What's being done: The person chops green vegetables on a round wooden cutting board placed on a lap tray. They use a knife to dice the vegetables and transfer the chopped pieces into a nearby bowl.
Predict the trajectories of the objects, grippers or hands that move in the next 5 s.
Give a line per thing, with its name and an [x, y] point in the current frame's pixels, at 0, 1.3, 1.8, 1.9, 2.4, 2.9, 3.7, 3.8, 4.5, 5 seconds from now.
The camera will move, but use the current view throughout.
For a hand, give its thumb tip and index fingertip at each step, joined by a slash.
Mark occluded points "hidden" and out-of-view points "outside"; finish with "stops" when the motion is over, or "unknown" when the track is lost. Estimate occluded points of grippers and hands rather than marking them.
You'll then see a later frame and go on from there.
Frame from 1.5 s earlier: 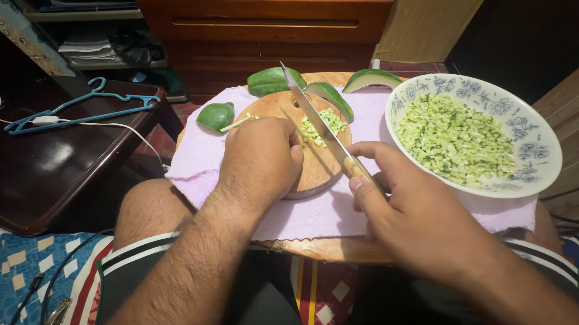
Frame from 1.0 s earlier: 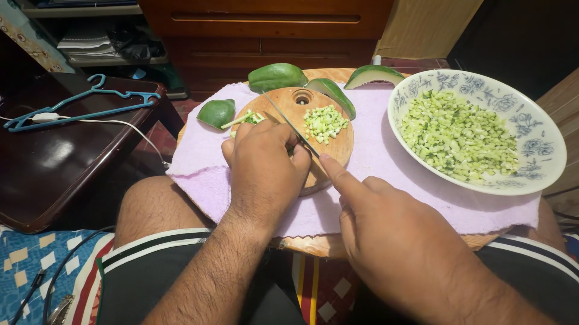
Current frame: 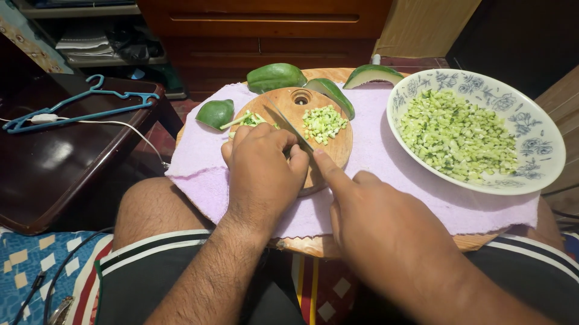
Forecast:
kitchen knife with steel blade: [297, 135] [293, 133] [293, 132] [291, 130] [294, 120] [294, 137] [297, 141] [297, 139] [298, 117] [290, 132]
left hand: [297, 149]/[293, 148] [298, 150]/[294, 153] [297, 150]/[293, 151] [297, 149]/[295, 149] [298, 150]/[295, 147] [294, 151]/[284, 132] [296, 149]/[287, 135] stops
right hand: [340, 208]/[325, 160] [337, 210]/[323, 159] [333, 208]/[323, 160] [332, 200]/[321, 154] [337, 193]/[325, 147] [334, 214]/[324, 163] [336, 222]/[323, 164] [335, 216]/[322, 164] [338, 185]/[328, 138] [328, 204]/[318, 155]

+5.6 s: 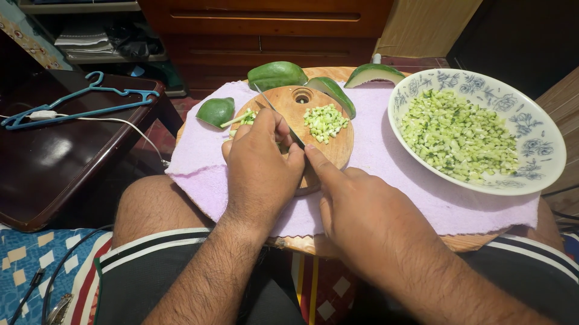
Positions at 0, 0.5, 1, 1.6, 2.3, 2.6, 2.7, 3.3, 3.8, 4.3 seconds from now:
kitchen knife with steel blade: [291, 132] [293, 114] [295, 130] [298, 125] [291, 135] [292, 137] [292, 136] [296, 119] [299, 114] [291, 130]
left hand: [297, 150]/[288, 137] [296, 145]/[287, 136] [294, 149]/[295, 123] [294, 148]/[281, 92] [294, 149]/[278, 110] [293, 148]/[280, 115] [293, 148]/[280, 116] [296, 144]/[285, 118] [297, 147]/[286, 125] [298, 148]/[285, 126]
right hand: [327, 202]/[319, 152] [328, 178]/[320, 133] [333, 190]/[319, 148] [337, 187]/[322, 145] [328, 201]/[320, 156] [324, 204]/[317, 157] [324, 206]/[316, 155] [332, 181]/[324, 142] [336, 177]/[327, 133] [328, 199]/[319, 150]

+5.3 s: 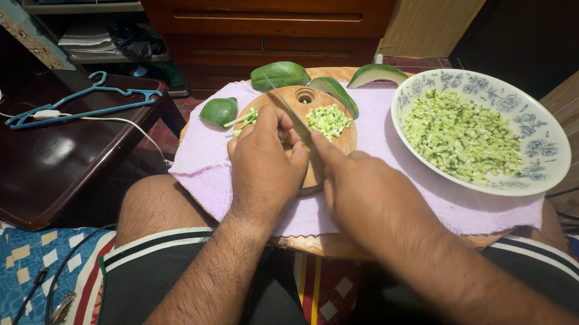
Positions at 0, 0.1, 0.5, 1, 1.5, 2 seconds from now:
right hand: [330, 178]/[321, 134] [331, 175]/[321, 132] [335, 171]/[325, 127] [328, 195]/[317, 146] [326, 199]/[314, 149] [324, 177]/[316, 131]

